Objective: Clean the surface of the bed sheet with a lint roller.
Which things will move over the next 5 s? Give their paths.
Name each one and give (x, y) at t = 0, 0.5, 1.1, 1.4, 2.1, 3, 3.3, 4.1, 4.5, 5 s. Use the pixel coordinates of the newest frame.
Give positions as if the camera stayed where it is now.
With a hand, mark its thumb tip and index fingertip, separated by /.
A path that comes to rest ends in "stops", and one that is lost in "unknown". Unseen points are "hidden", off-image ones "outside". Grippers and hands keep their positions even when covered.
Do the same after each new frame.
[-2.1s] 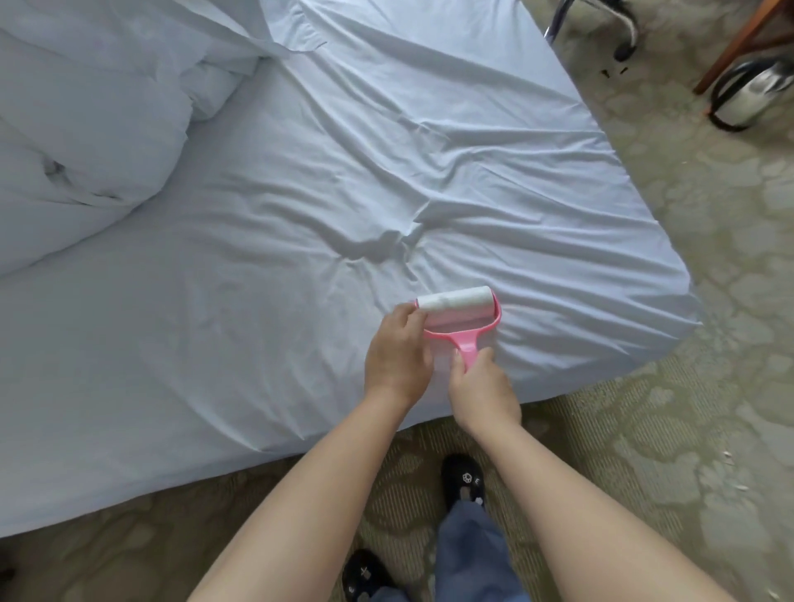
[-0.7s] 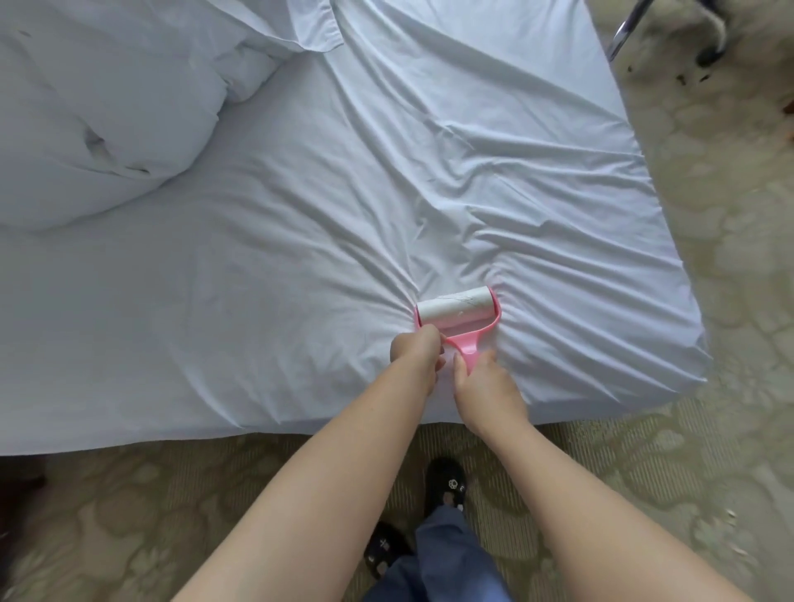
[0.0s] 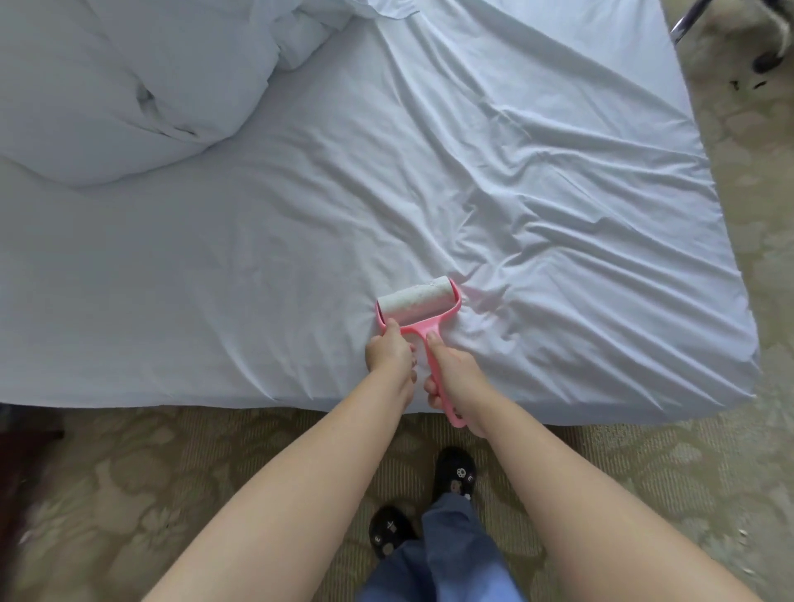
pink lint roller: (418, 307) (394, 255) (417, 313) (422, 318) (403, 250) (389, 234) (413, 307) (379, 205) (397, 227) (448, 307)
left hand: (390, 323)/(411, 338) (375, 276)/(382, 286) (400, 330)/(405, 346) (400, 344)/(412, 353) (381, 262)/(389, 278) (370, 253)/(379, 266) (391, 323)/(398, 337) (359, 219)/(360, 233) (375, 244)/(381, 260) (423, 313)/(424, 334)
right hand: (428, 331)/(421, 365) (403, 279)/(408, 313) (427, 341)/(433, 377) (434, 351)/(446, 390) (411, 271)/(411, 306) (404, 263)/(404, 300) (423, 338)/(415, 369) (386, 220)/(385, 257) (403, 258)/(410, 298) (457, 330)/(434, 360)

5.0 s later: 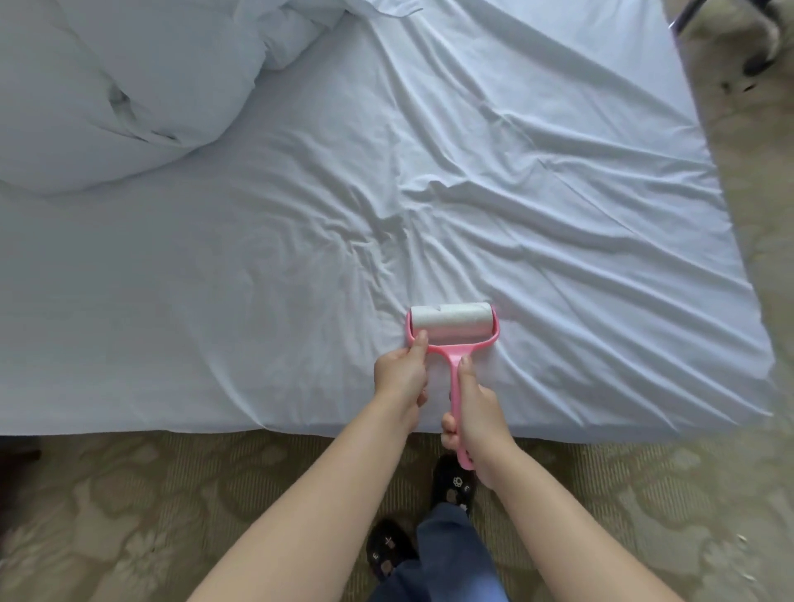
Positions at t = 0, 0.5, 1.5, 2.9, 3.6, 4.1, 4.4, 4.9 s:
pink lint roller: (453, 326) (439, 249) (449, 301) (425, 295) (426, 236) (476, 286) (481, 317) (487, 326)
left hand: (425, 332)/(427, 356) (415, 264)/(417, 279) (426, 317)/(428, 332) (399, 306)/(406, 329) (391, 255)/(406, 278) (394, 327)/(396, 330) (407, 326)/(408, 314) (445, 309)/(436, 288)
right hand: (464, 352)/(439, 385) (449, 272)/(431, 310) (460, 328)/(443, 375) (439, 318)/(428, 363) (443, 262)/(435, 301) (490, 322)/(480, 359) (489, 354)/(497, 405) (489, 372)/(493, 409)

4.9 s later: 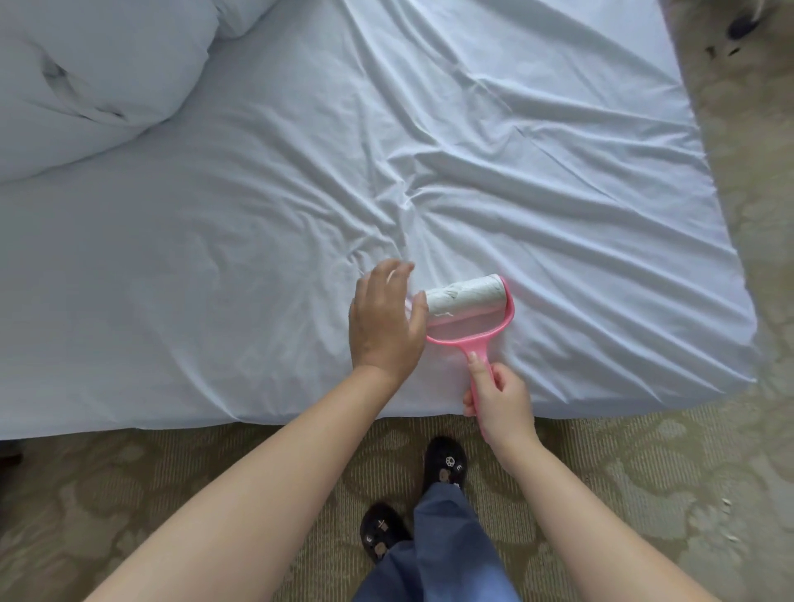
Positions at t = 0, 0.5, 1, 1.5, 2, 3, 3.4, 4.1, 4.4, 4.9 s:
pink lint roller: (465, 304) (469, 304) (470, 305) (488, 307) (474, 278) (474, 278) (482, 324) (473, 298) (460, 252) (453, 234)
left hand: (419, 287)/(410, 266) (451, 315)/(460, 294) (463, 322)/(453, 263) (481, 304)/(437, 257) (452, 252)/(402, 215) (447, 291)/(442, 277) (445, 340)/(445, 318) (440, 303)/(410, 272) (427, 259)/(405, 244) (419, 240)/(401, 254)
right hand: (469, 352)/(474, 390) (470, 346)/(475, 388) (477, 362)/(490, 407) (503, 356)/(507, 402) (479, 308)/(484, 348) (481, 310)/(471, 345) (492, 359)/(483, 395) (485, 331)/(474, 360) (470, 278)/(468, 309) (461, 259)/(463, 293)

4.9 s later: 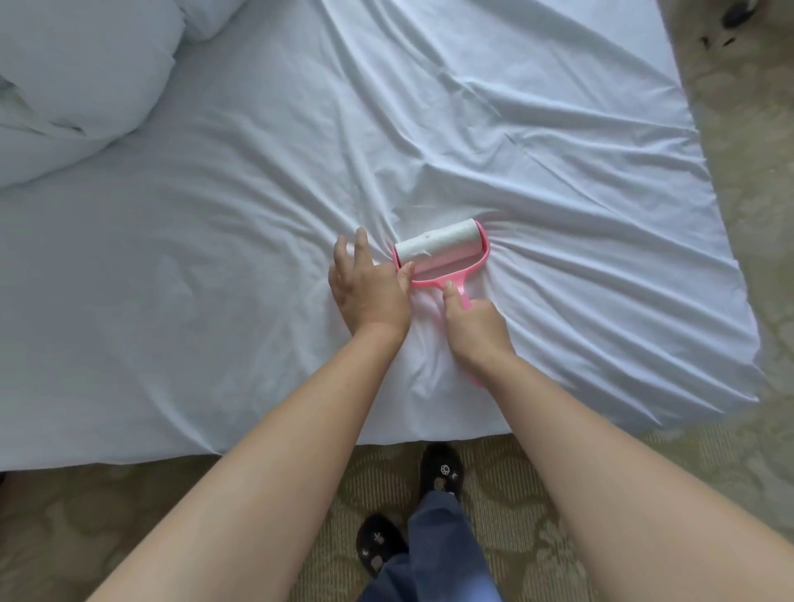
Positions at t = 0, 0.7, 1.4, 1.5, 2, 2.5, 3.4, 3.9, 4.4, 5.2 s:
pink lint roller: (440, 251) (477, 377) (509, 346) (505, 329) (490, 254) (497, 281) (536, 373) (475, 367) (428, 293) (426, 295)
left hand: (404, 258)/(387, 271) (441, 393)/(421, 387) (467, 359)/(467, 394) (463, 344)/(473, 378) (450, 274)/(461, 300) (454, 301)/(469, 318) (491, 407)/(497, 419) (458, 387)/(457, 409) (400, 316)/(414, 334) (395, 317)/(410, 345)
right hand: (449, 279)/(452, 312) (495, 423)/(489, 466) (516, 379)/(500, 417) (514, 362)/(499, 396) (497, 284)/(488, 321) (503, 314)/(495, 351) (546, 422)/(545, 472) (506, 401)/(510, 431) (449, 316)/(458, 343) (442, 324)/(450, 351)

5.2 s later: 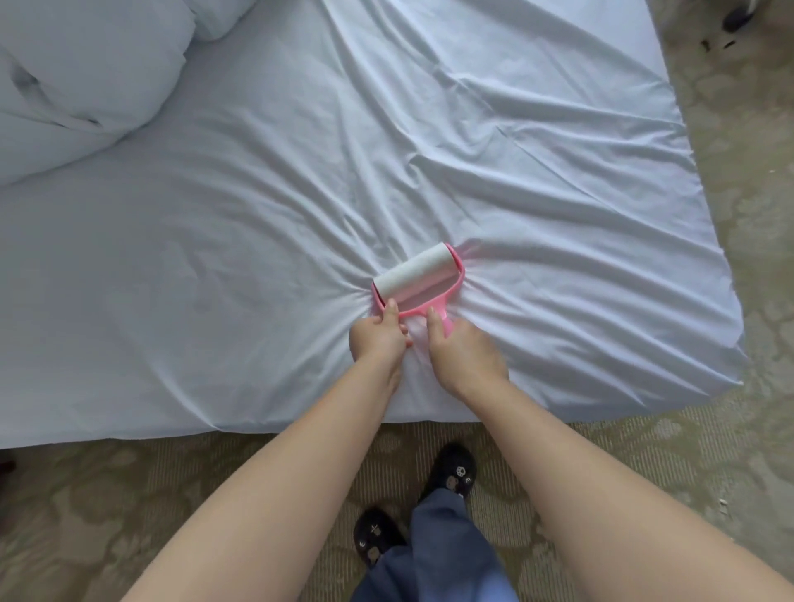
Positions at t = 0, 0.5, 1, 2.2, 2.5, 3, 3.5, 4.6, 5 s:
pink lint roller: (418, 278) (423, 289) (411, 273) (318, 147) (301, 129) (273, 101) (275, 104) (430, 270) (396, 228)
left hand: (389, 299)/(403, 325) (398, 311)/(405, 330) (389, 297)/(395, 308) (299, 169)/(305, 185) (281, 148)/(293, 168) (256, 119)/(268, 146) (256, 119)/(266, 150) (406, 288)/(413, 309) (376, 260)/(393, 285)
right hand: (433, 305)/(442, 334) (439, 314)/(447, 341) (430, 295)/(442, 324) (332, 160)/(358, 194) (311, 139)/(337, 174) (282, 107)/(311, 141) (282, 105)/(311, 141) (455, 283)/(470, 319) (418, 260)/(450, 293)

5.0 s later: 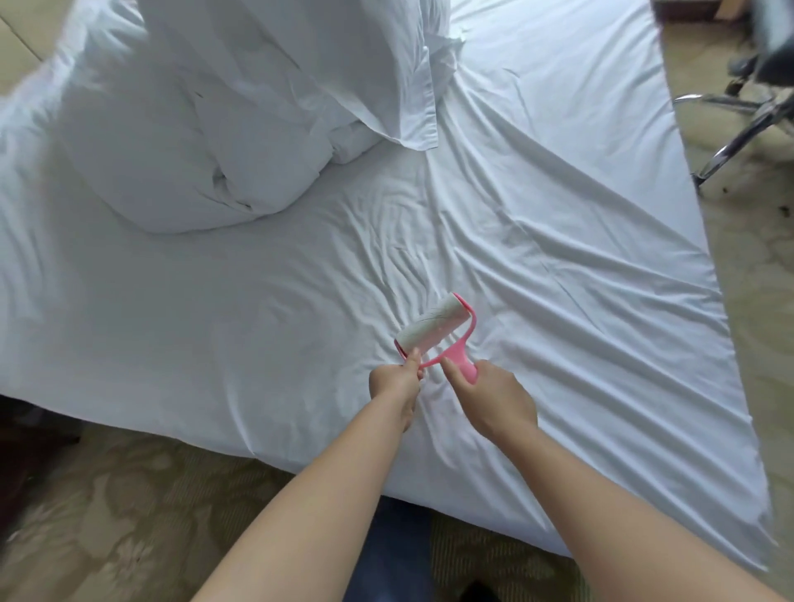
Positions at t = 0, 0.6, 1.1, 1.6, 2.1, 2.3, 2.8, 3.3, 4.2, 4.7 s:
pink lint roller: (435, 328) (379, 240) (366, 176) (380, 197) (414, 255) (433, 288) (395, 222) (374, 163) (404, 236) (410, 248)
left hand: (415, 348)/(423, 371) (363, 252)/(366, 272) (346, 189)/(353, 203) (360, 206)/(371, 221) (390, 268)/(399, 281) (408, 302)/(419, 314) (376, 244)/(387, 256) (354, 175)/(362, 187) (384, 253)/(388, 260) (390, 274)/(396, 275)
right hand: (446, 357)/(469, 391) (388, 260)/(404, 284) (374, 190)/(388, 214) (386, 210)/(399, 235) (420, 271)/(437, 299) (439, 306)/(455, 336) (405, 238)/(424, 265) (384, 170)/(399, 188) (411, 249)/(420, 276) (420, 256)/(433, 285)

